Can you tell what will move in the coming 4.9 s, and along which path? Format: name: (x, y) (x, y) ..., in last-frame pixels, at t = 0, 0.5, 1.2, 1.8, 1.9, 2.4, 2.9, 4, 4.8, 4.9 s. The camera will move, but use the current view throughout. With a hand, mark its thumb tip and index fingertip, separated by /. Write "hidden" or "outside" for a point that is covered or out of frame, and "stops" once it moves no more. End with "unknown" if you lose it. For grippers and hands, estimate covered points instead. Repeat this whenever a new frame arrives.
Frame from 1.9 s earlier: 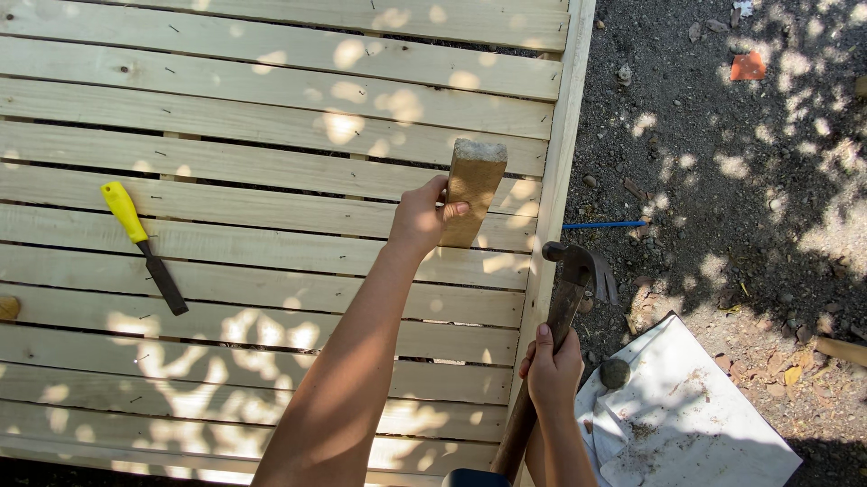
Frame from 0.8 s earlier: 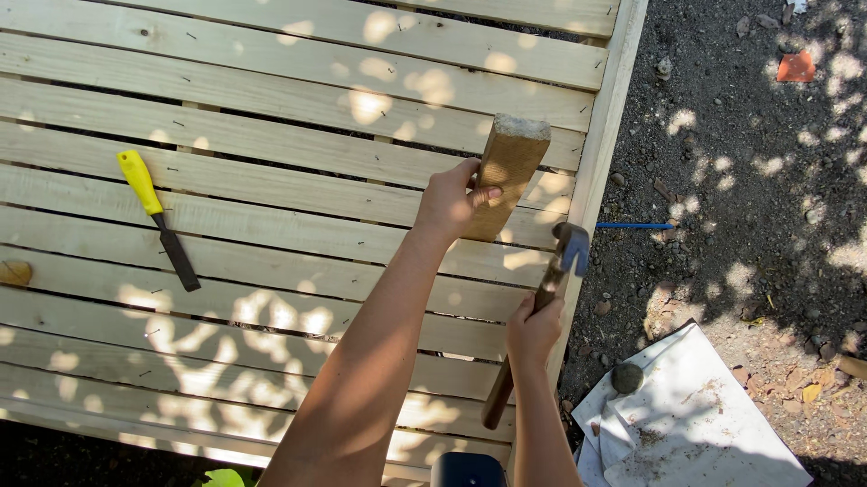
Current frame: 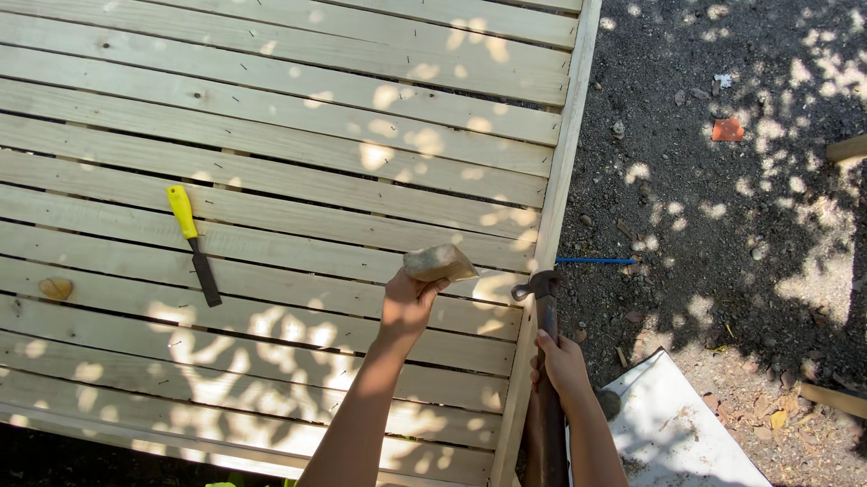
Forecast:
claw hammer with wooden handle: (547, 352) (563, 313) (533, 297) (531, 295) (530, 296) (535, 310) (536, 317) (607, 310) (589, 280) (581, 283)
wooden block: (442, 265) (449, 311) (416, 325) (417, 322) (413, 322) (456, 271) (461, 269) (466, 229) stops
left hand: (444, 281)/(434, 267) (442, 329)/(428, 325) (419, 331)/(397, 322) (424, 329)/(400, 319) (423, 326)/(396, 318) (461, 264)/(452, 254) (448, 244)/(455, 251) (457, 217)/(459, 216) (454, 237)/(449, 218) (455, 236)/(450, 216)
right hand: (541, 329)/(537, 344) (560, 325)/(577, 326) (555, 322)/(554, 320) (557, 323)/(557, 314) (558, 323)/(556, 315) (564, 342)/(559, 330) (565, 348)/(560, 338) (597, 316)/(604, 325) (572, 281)/(575, 280) (566, 284)/(569, 284)

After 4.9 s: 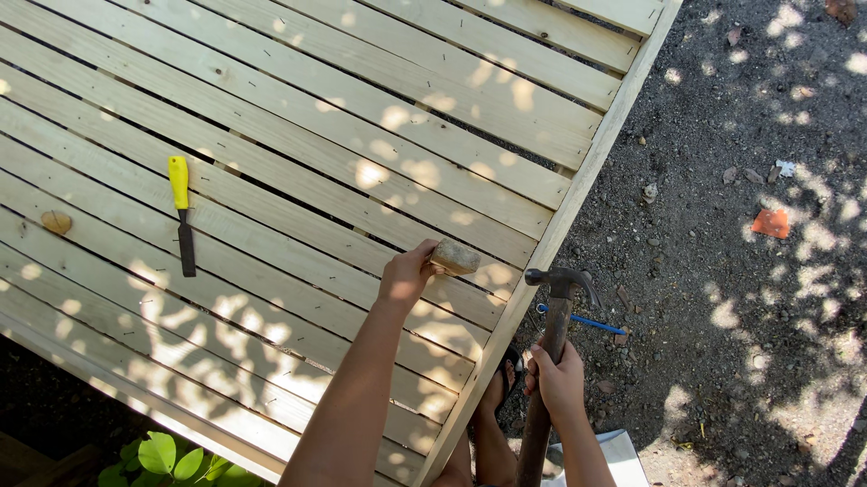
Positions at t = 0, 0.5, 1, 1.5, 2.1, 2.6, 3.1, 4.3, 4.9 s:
claw hammer with wooden handle: (550, 349) (529, 338) (523, 351) (524, 349) (522, 352) (520, 356) (517, 358) (502, 392) (499, 381)
wooden block: (454, 258) (467, 255) (478, 251) (478, 251) (479, 251) (473, 250) (471, 250) (455, 265) (463, 245)
left hand: (440, 265)/(440, 244) (447, 262)/(450, 244) (455, 255)/(457, 242) (462, 257)/(459, 241) (463, 254)/(458, 239) (456, 254)/(454, 238) (452, 254)/(450, 238) (442, 268)/(440, 250) (454, 251)/(446, 235)
right hand: (535, 346)/(538, 346) (513, 340)/(514, 345) (506, 357)/(510, 362) (506, 358)/(513, 363) (505, 360)/(512, 366) (504, 361)/(511, 367) (501, 363)/(509, 369) (487, 400)/(491, 403) (484, 391)/(488, 395)

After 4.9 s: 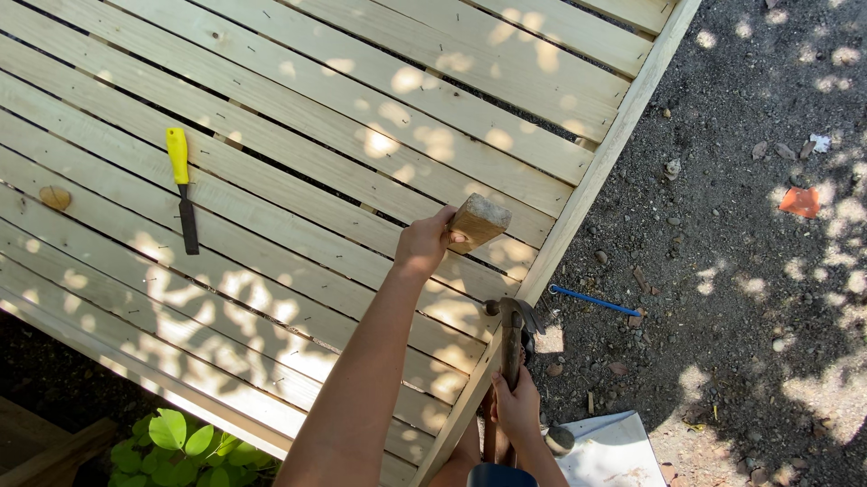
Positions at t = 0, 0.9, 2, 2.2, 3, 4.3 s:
claw hammer with wooden handle: (509, 363) (517, 339) (515, 323) (525, 334) (519, 331) (513, 318)
right hand: (494, 372)/(499, 376) (504, 336)/(509, 343) (503, 320)/(512, 325) (506, 328)/(520, 331) (500, 333)/(510, 339) (501, 313)/(508, 321)

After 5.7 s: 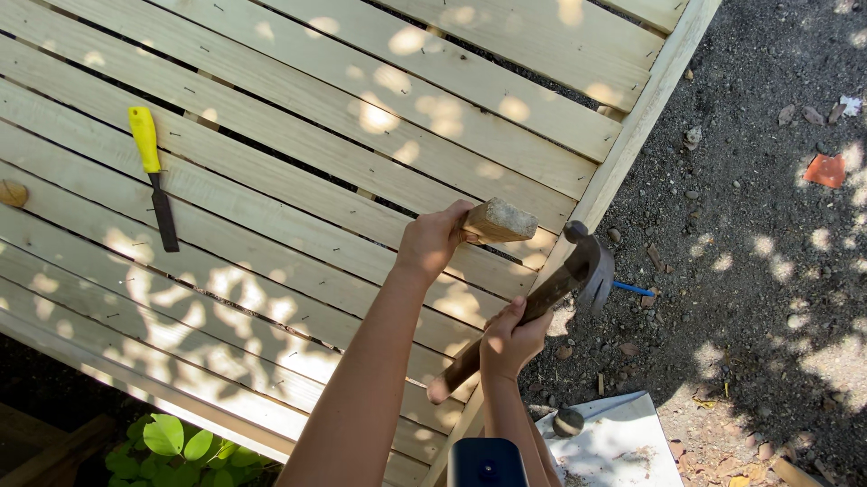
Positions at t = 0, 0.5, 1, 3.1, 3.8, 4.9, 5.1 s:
claw hammer with wooden handle: (539, 303) (544, 329) (525, 304) (532, 201) (539, 207) stops
wooden block: (497, 223) (502, 227) (500, 224) (497, 203) (499, 187) (489, 188) (484, 189)
left hand: (474, 231)/(472, 207) (477, 233)/(475, 208) (478, 232)/(474, 211) (478, 211)/(479, 206) (494, 205)/(475, 194) (487, 207)/(463, 190) (484, 205)/(461, 189)
right hand: (515, 300)/(519, 307) (518, 316)/(532, 319) (513, 294)/(521, 306) (520, 214)/(526, 222) (534, 221)/(538, 228) (537, 237)/(545, 235) (536, 236)/(545, 229)

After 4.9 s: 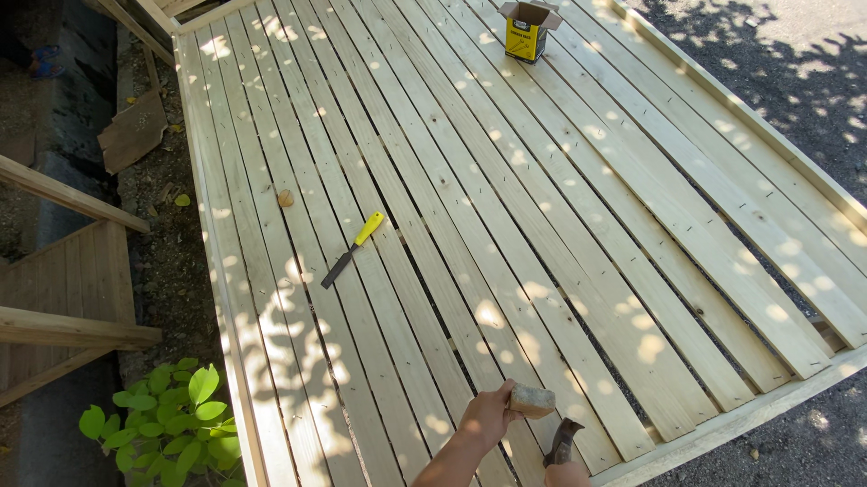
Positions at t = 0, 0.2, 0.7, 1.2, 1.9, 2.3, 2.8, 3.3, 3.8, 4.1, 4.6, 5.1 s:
claw hammer with wooden handle: (559, 453) (559, 451) (557, 449) (558, 446) (560, 443) (563, 440) (563, 441) (564, 437) (567, 438) (567, 439) outside outside
wooden block: (531, 402) (527, 400) (520, 400) (522, 398) (533, 395) (528, 392) (531, 394) (534, 396) (525, 399) (520, 402) (498, 393) (489, 388)
left hand: (520, 415)/(511, 386) (519, 411)/(511, 385) (513, 411)/(508, 381) (515, 412)/(510, 385) (525, 411)/(513, 388) (522, 409)/(514, 383) (524, 410)/(514, 382) (526, 411)/(516, 388) (517, 412)/(514, 383) (518, 415)/(508, 395) (498, 408)/(495, 386) (491, 396)/(504, 381)
right hand: (544, 473)/(551, 478) (543, 471)/(554, 473) (539, 467)/(544, 469) (535, 456)/(538, 457) (538, 466)/(541, 468) (540, 454)/(543, 458) (544, 461)/(547, 465) (546, 456)/(548, 462) (551, 456)/(553, 463) (550, 448)/(554, 457) (535, 453)/(533, 467) (516, 470)/(532, 473)

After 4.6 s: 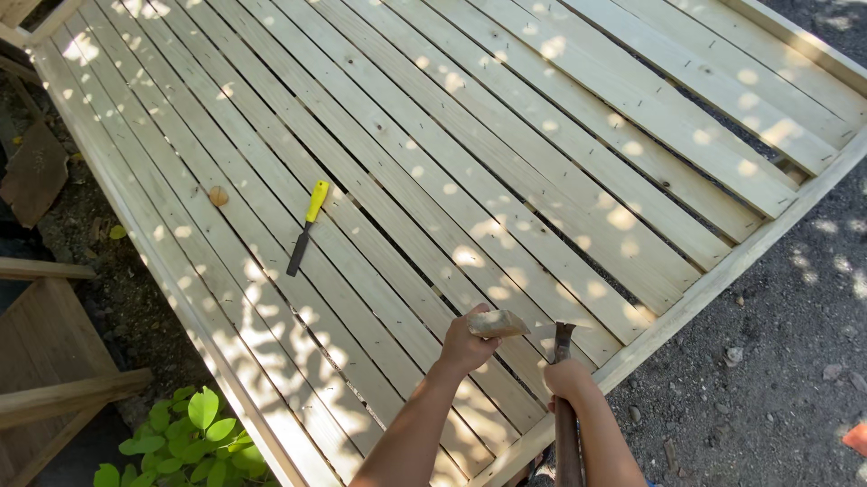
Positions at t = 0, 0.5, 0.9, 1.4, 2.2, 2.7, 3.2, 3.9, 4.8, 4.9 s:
claw hammer with wooden handle: (565, 403) (541, 430) (585, 471) (588, 485) (580, 480) (580, 466) (558, 454) (500, 347) stops
wooden block: (497, 325) (495, 322) (500, 315) (497, 342) (487, 364) (483, 347) (485, 344) (491, 321) (470, 347) (470, 347)
left hand: (501, 338)/(492, 319) (491, 329)/(500, 311) (493, 317)/(510, 305) (497, 335)/(508, 331) (495, 380)/(499, 353) (493, 357)/(500, 338) (494, 344)/(498, 331) (468, 369)/(465, 336) (482, 295)/(475, 249) (483, 294)/(471, 240)
right hand: (547, 367)/(549, 380) (533, 388)/(548, 385) (576, 413)/(572, 419) (570, 453)/(581, 440) (564, 464)/(576, 451) (564, 453)/(576, 440) (539, 428)/(550, 414) (488, 435)/(531, 417) (530, 325)/(584, 277) (523, 320)/(580, 272)

